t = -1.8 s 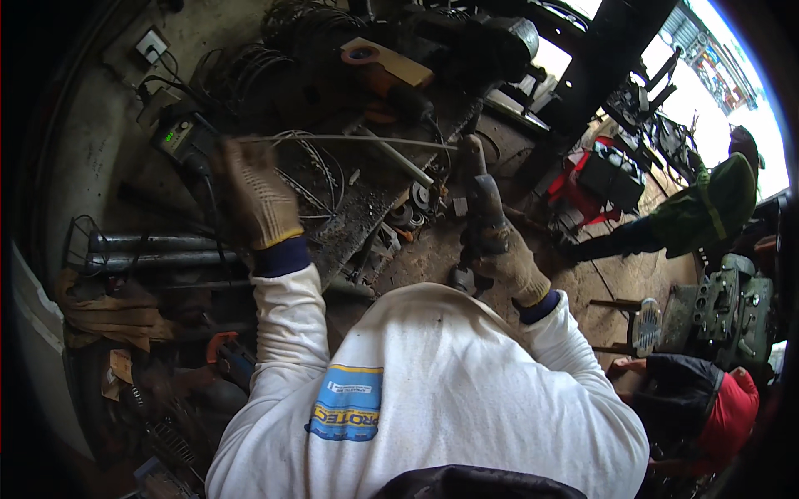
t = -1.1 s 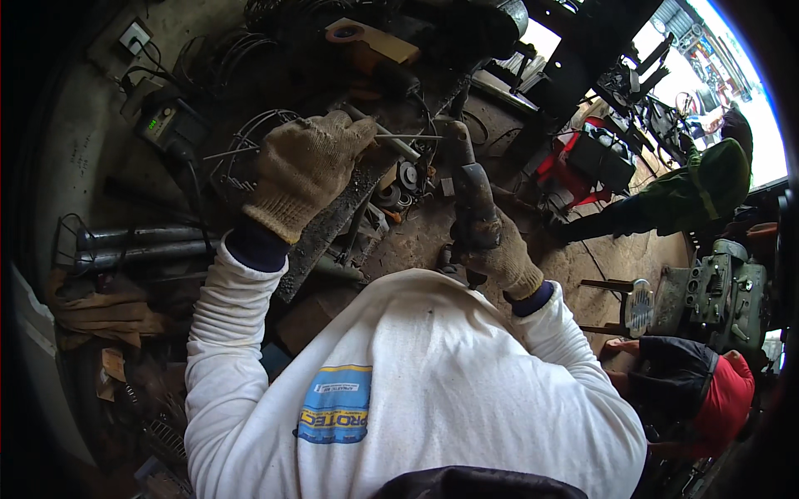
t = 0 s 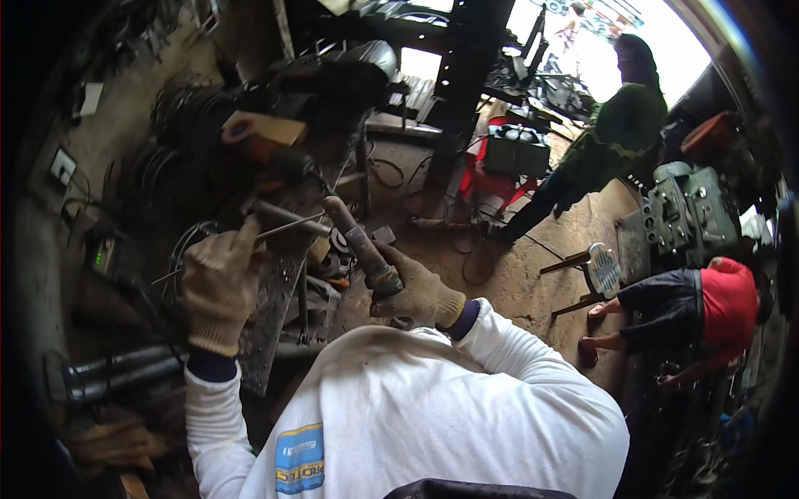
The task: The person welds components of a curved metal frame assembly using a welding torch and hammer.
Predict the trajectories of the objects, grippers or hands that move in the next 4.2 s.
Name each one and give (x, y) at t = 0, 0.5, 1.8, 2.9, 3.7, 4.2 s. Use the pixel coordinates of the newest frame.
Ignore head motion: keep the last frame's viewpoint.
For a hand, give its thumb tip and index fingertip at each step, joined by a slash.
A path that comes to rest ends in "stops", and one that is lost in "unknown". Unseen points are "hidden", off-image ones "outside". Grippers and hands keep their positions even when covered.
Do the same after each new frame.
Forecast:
welding electrode holder: (362, 246) (379, 238) (376, 253) (370, 263) (386, 255) (387, 254)
long gray welding electrode: (253, 238) (264, 239) (252, 249) (270, 246) (296, 238) (299, 238)
left hand: (254, 249)/(255, 220) (228, 266)/(224, 253) (204, 275)/(211, 238) (223, 274)/(220, 270) (250, 279)/(251, 277) (254, 283)/(258, 280)
right hand: (372, 312)/(373, 241) (394, 307)/(389, 241) (395, 314)/(385, 253) (374, 327)/(368, 247) (387, 325)/(384, 253) (397, 320)/(386, 256)

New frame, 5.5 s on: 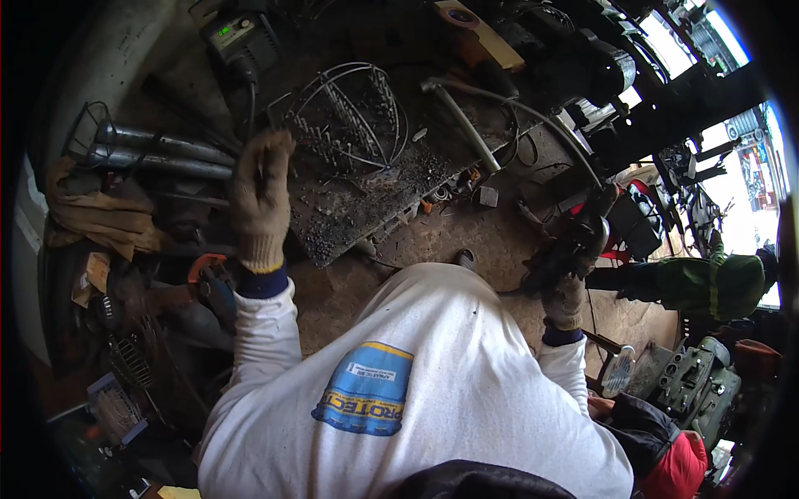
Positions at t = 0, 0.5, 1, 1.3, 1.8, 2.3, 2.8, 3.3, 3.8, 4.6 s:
welding electrode holder: (579, 237) (686, 161) (662, 111) (638, 90) (627, 95) (618, 95) (618, 95) (618, 95) (618, 95) hidden
metal-handled hammer: (463, 124) (463, 124) (463, 124) (463, 124) (463, 124) (463, 124) (443, 113) (437, 98) (465, 105) (465, 105)
left hand: (279, 149)/(277, 135) (340, 184)/(339, 174) (392, 174)/(389, 167) (418, 170)/(415, 161) (430, 176)/(425, 168) (423, 187)/(416, 177) (406, 222)/(399, 214) (374, 219)/(369, 211) (350, 229)/(347, 220) (347, 230)/(345, 221)
right hand: (565, 277)/(564, 236) (666, 158)/(674, 157) (645, 103)/(657, 117) (630, 87)/(646, 98) (625, 84)/(636, 94) (509, 118)/(521, 93) (452, 140)/(453, 113) (458, 124)/(456, 98) (428, 168)/(435, 143) (486, 170)/(500, 151)

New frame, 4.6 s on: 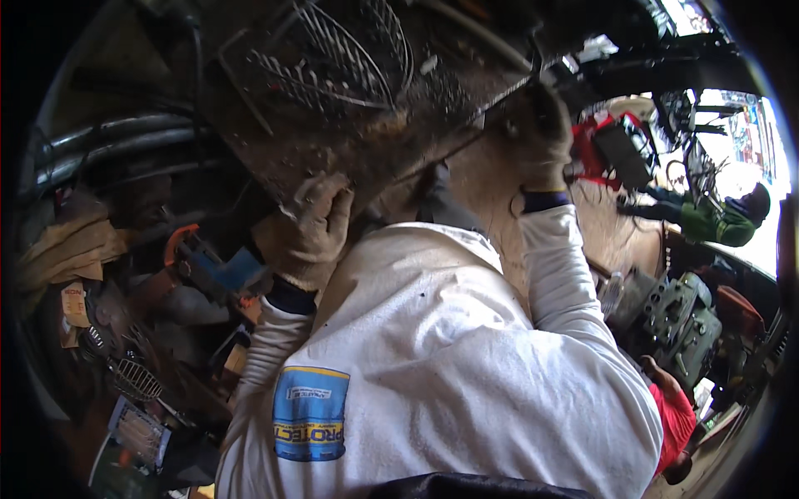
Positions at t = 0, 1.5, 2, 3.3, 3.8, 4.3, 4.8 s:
left hand: (347, 190)/(345, 180) (331, 324)/(335, 321) (295, 293)/(297, 295) (273, 193)/(272, 193) (261, 195)/(261, 194) (286, 265)/(287, 265) (349, 267)/(352, 256)
right hand: (507, 109)/(526, 89) (449, 216)/(447, 191) (345, 162)/(343, 115) (340, 178)/(342, 144) (312, 184)/(326, 136) (316, 207)/(303, 186) (410, 264)/(414, 267)

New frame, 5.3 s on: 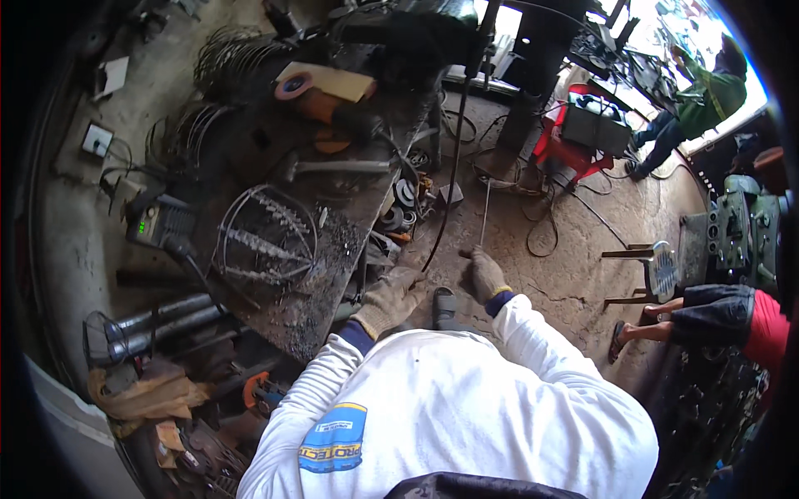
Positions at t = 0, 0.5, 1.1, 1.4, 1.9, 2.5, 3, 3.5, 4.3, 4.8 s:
welding electrode holder: (484, 31) (484, 31) (490, 23) (502, 1) (538, 32) outside (258, 490) (218, 458) (177, 407) (173, 409)
long gray welding electrode: hidden (569, 24) (562, 14) outside outside (226, 486) (186, 486) (172, 446) hidden hidden
short thin metal rod: (484, 216) (547, 296) (563, 266) (569, 253) (564, 196) (503, 148) (318, 209) (285, 190) (290, 189) (278, 233)
left hand: (424, 291)/(423, 277) (481, 114)/(464, 100) (477, 70)/(452, 72) (493, 50)/(471, 51) (517, 102)/(492, 82) (354, 395)/(348, 376) (296, 448)/(282, 441) (254, 443)/(249, 437) (213, 399)/(222, 389) (194, 416)/(201, 396)
right hand: (473, 251)/(460, 254) (535, 315)/(531, 319) (566, 303)/(566, 301) (570, 275)/(568, 277) (570, 220)/(568, 223) (525, 191)/(517, 182) (415, 242)/(392, 225) (353, 195)/(335, 182) (352, 244)/(344, 225) (322, 294)/(313, 282)

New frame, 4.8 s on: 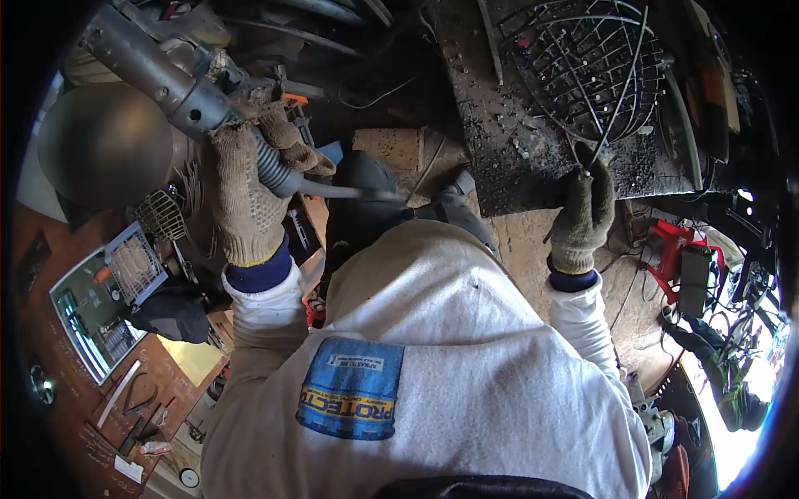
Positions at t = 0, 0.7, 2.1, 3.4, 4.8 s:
welding electrode holder: (190, 106) (211, 61) (221, 16) (226, 31) (246, 36)
short thin metal rod: (625, 85) (599, 83) (637, 116) (607, 122) (602, 90)
left hand: (228, 144)/(269, 104) (244, 110)/(280, 77) (255, 95)/(280, 64) (254, 78)/(265, 56) (276, 89)/(275, 69)
right hand: (581, 173)/(581, 148) (565, 169)/(570, 145) (573, 184)/(582, 164) (590, 223)/(606, 203) (633, 183)/(636, 155)

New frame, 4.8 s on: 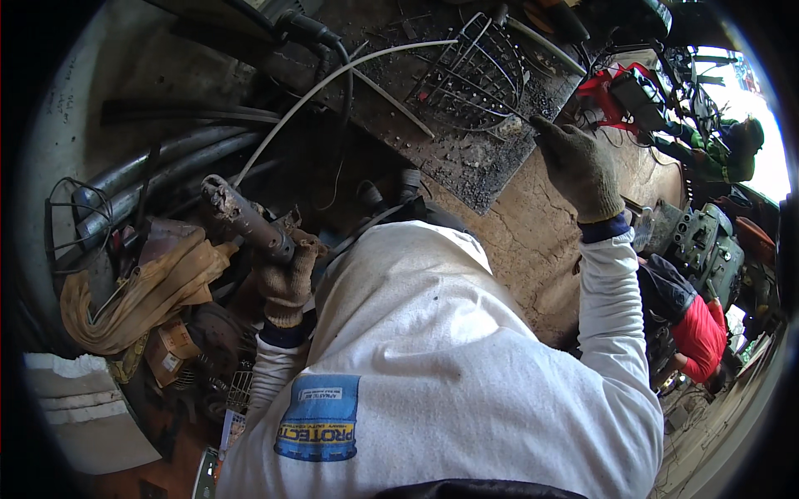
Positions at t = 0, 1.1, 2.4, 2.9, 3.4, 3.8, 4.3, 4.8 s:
long gray welding electrode: (333, 75) (339, 71) (328, 111) stops
left hand: (313, 244)/(298, 232) (320, 238)/(305, 221) (299, 254)/(288, 241) (302, 245)/(293, 237) stops
right hand: (543, 138)/(534, 119) (552, 148)/(544, 128) stops

